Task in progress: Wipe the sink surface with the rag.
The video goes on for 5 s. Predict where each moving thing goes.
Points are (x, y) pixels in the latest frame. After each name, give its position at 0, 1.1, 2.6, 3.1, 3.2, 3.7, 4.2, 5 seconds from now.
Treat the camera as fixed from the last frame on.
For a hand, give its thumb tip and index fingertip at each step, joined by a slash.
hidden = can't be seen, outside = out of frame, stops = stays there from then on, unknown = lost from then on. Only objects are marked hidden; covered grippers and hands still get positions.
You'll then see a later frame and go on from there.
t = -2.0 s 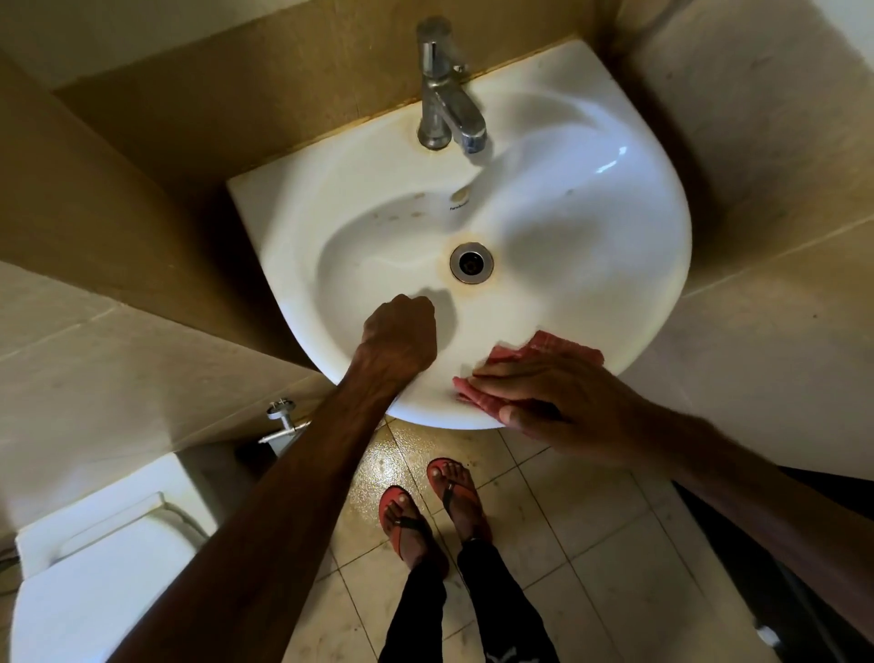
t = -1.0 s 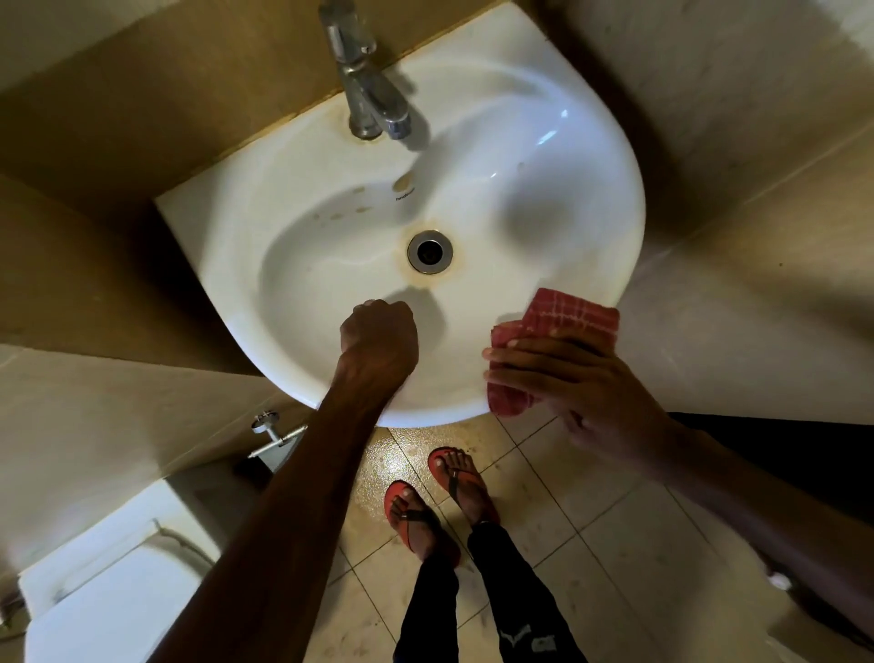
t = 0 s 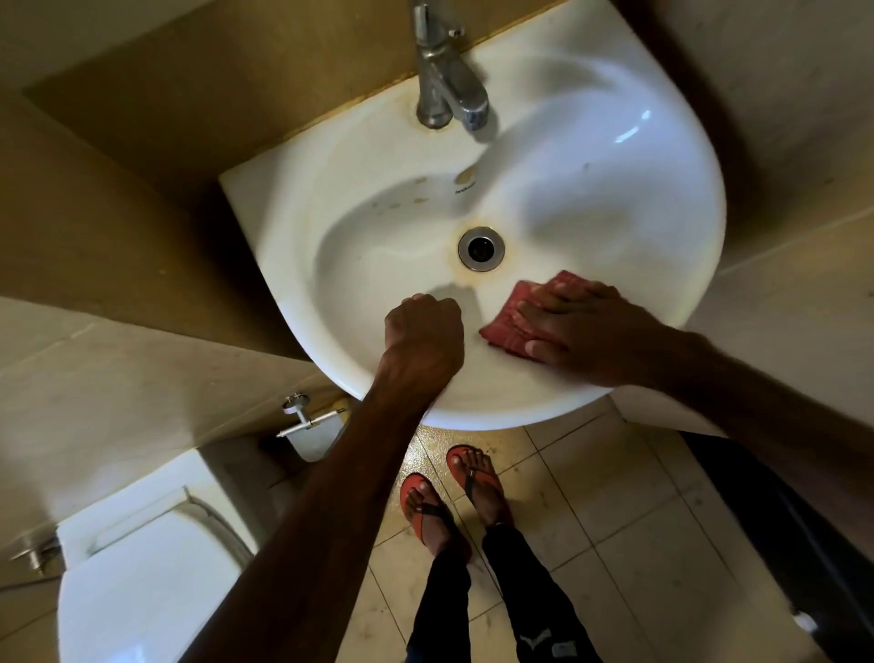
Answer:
red checked rag: (535, 314) (444, 257) (561, 361) (592, 340) (601, 337) (651, 319) (632, 321) (645, 283)
left hand: (440, 329)/(440, 317) (422, 321)/(428, 305) (463, 325)/(460, 320) (479, 328)/(472, 317) (481, 331)/(472, 318) (480, 333)/(471, 314) (487, 333)/(479, 320) (496, 329)/(480, 302)
right hand: (528, 341)/(520, 298) (446, 308)/(428, 270) (539, 330)/(572, 327) (589, 334)/(638, 300) (585, 331)/(666, 294) (616, 318)/(722, 298) (604, 327)/(702, 279) (604, 305)/(634, 277)

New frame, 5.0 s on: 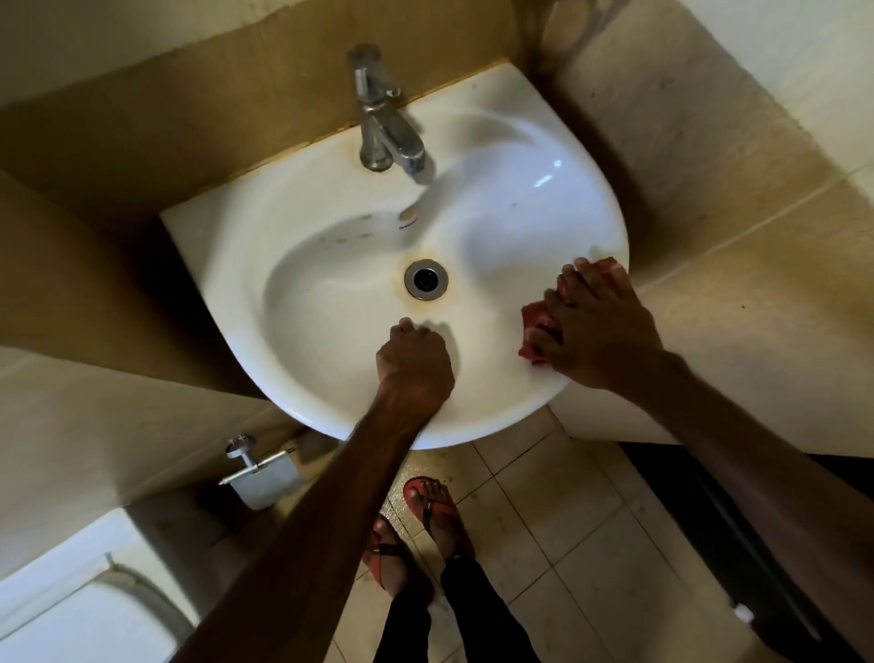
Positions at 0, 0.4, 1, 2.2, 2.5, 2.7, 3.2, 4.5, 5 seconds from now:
red checked rag: (567, 309) (459, 273) (461, 306) (537, 300) (579, 255) (586, 299) (591, 225) (476, 256) (556, 200)
left hand: (438, 356)/(422, 331) (434, 363)/(414, 328) (434, 360)/(413, 319) (460, 352)/(459, 328) (475, 348)/(477, 308) (482, 336)/(484, 307) (501, 324)/(505, 302) (447, 304)/(443, 270) (439, 342)/(437, 306)
right hand: (532, 330)/(558, 304) (444, 297)/(460, 271) (431, 328)/(448, 281) (489, 322)/(526, 265) (541, 284)/(571, 229) (548, 326)/(589, 264) (557, 275)/(627, 184) (446, 282)/(452, 241) (535, 212)/(548, 170)

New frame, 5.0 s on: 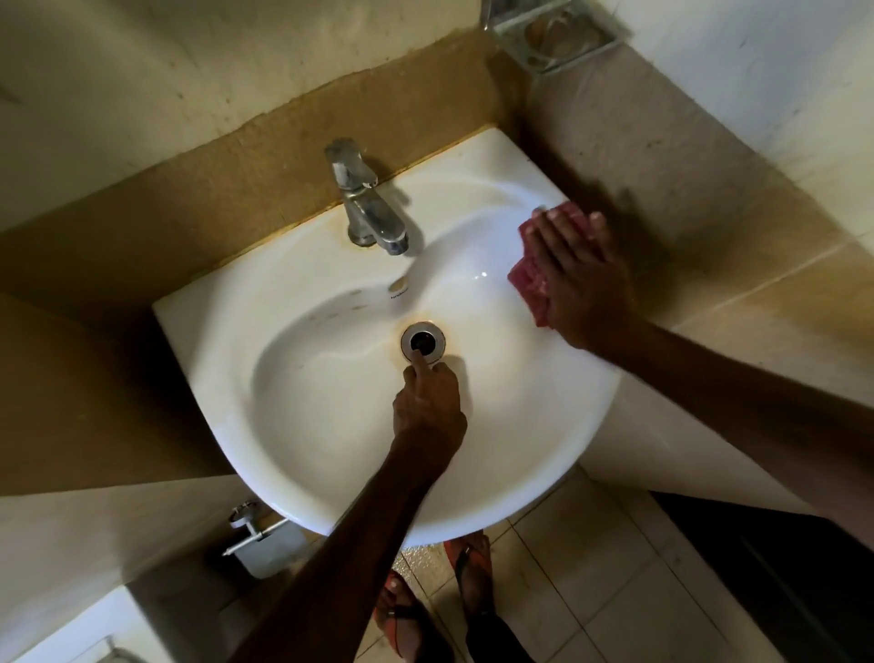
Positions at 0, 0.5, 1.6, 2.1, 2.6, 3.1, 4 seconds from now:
red checked rag: (549, 260) (449, 317) (445, 322) (558, 274) (577, 269) (543, 211) (528, 194)
left hand: (440, 409)/(437, 370) (425, 394)/(415, 354) (402, 396)/(389, 362) (461, 382)/(452, 346) (494, 353)/(501, 284) (489, 329)/(496, 262) (489, 327)/(499, 261)
right hand: (529, 274)/(539, 231) (425, 344)/(436, 289) (434, 376)/(420, 315) (553, 322)/(533, 280) (571, 306)/(585, 249) (544, 245)/(554, 181) (528, 207)/(535, 159)

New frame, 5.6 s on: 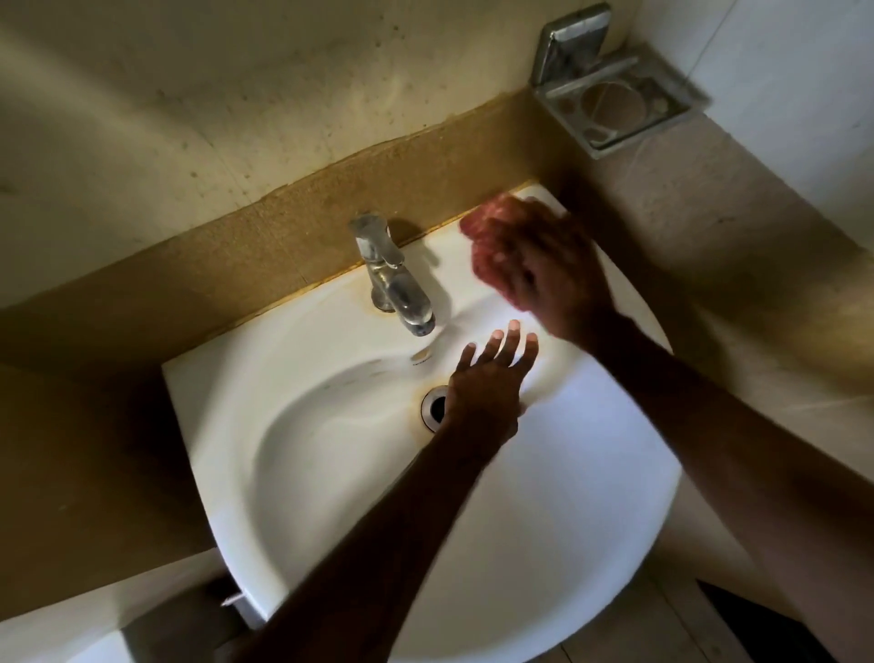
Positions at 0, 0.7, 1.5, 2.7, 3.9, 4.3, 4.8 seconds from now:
red checked rag: (500, 246) (547, 243) (461, 329) (506, 311) (561, 325) (313, 436) (544, 367)
left hand: (519, 402)/(528, 334) (451, 414)/(470, 377) (413, 352)/(367, 312) (355, 381)/(377, 323) (380, 419)/(375, 326) (376, 444)/(374, 363) (366, 487)/(378, 442)
right hand: (493, 247)/(482, 219) (551, 236)/(546, 205) (441, 307)/(482, 301) (514, 330)/(531, 297) (565, 380)/(546, 322) (302, 495)/(313, 469) (551, 396)/(525, 379)

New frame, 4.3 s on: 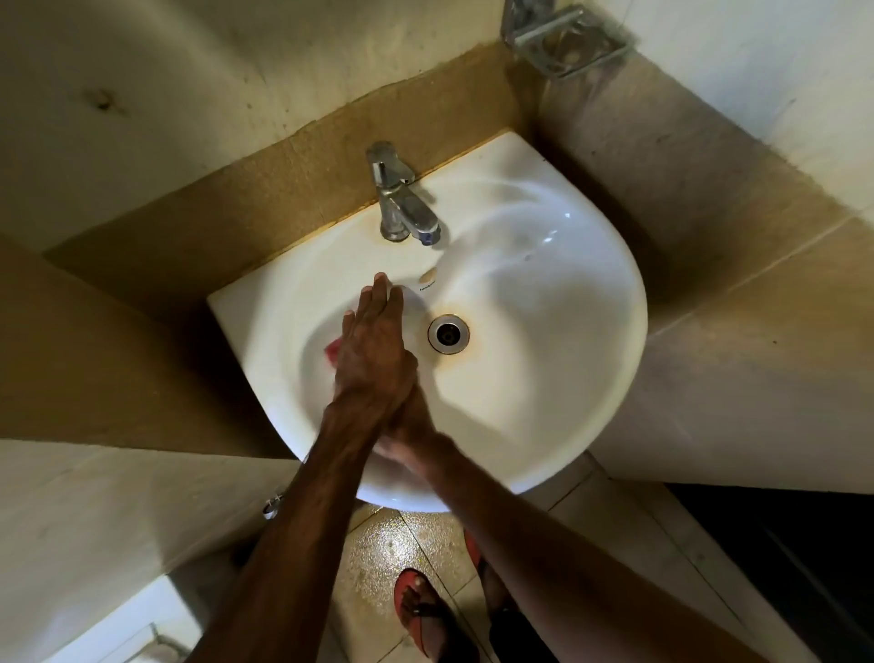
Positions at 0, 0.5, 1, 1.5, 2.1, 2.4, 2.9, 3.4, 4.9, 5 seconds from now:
red checked rag: (341, 355) (532, 283) (384, 424) (523, 426) (412, 495) (429, 500) (603, 280) (597, 279) (411, 422) (441, 416)
left hand: (400, 348)/(392, 280) (395, 382)/(400, 351) (363, 390)/(357, 368) (401, 434)/(403, 421) (392, 439)/(393, 419) (389, 429)/(400, 408) (507, 415)/(484, 417) (469, 438)/(467, 436) (333, 464)/(302, 414) (334, 466)/(304, 414)
right hand: (339, 401)/(343, 387) (541, 306)/(517, 296) (373, 422)/(363, 401) (534, 421)/(510, 422) (424, 521)/(395, 480) (448, 530)/(413, 509) (606, 290)/(598, 253) (602, 294)/(591, 264) (408, 440)/(403, 412) (430, 437)/(436, 407)

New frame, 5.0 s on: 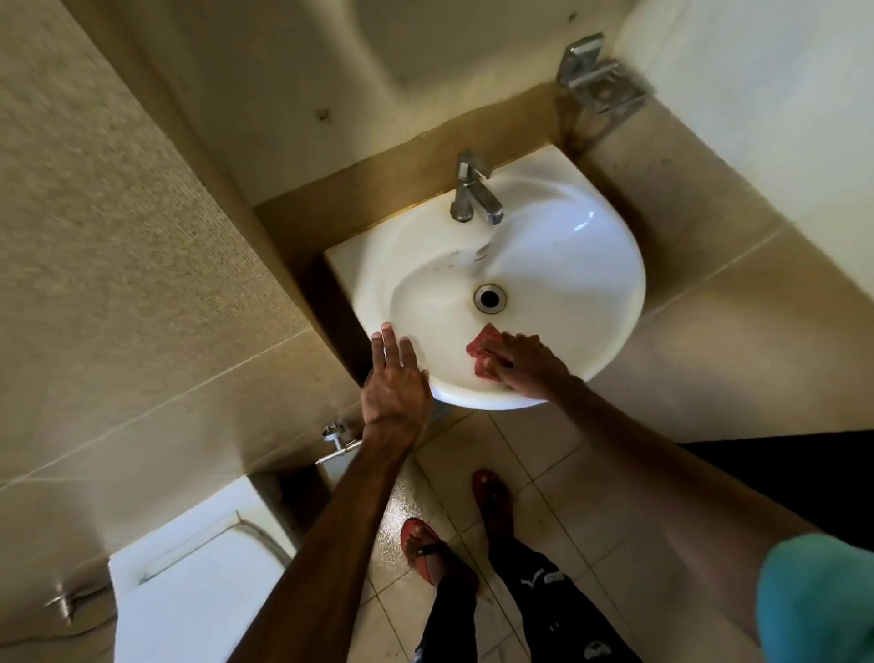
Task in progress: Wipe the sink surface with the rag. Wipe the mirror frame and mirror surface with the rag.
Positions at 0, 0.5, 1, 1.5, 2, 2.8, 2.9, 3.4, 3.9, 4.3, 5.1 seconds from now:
red checked rag: (492, 350) (486, 386) (468, 330) hidden hidden hidden hidden hidden hidden hidden hidden
left hand: (424, 369)/(401, 334) (432, 427)/(419, 409) (347, 436)/(354, 398) unknown
right hand: (485, 362)/(486, 346) (494, 410)/(481, 381) (484, 301)/(462, 286) unknown

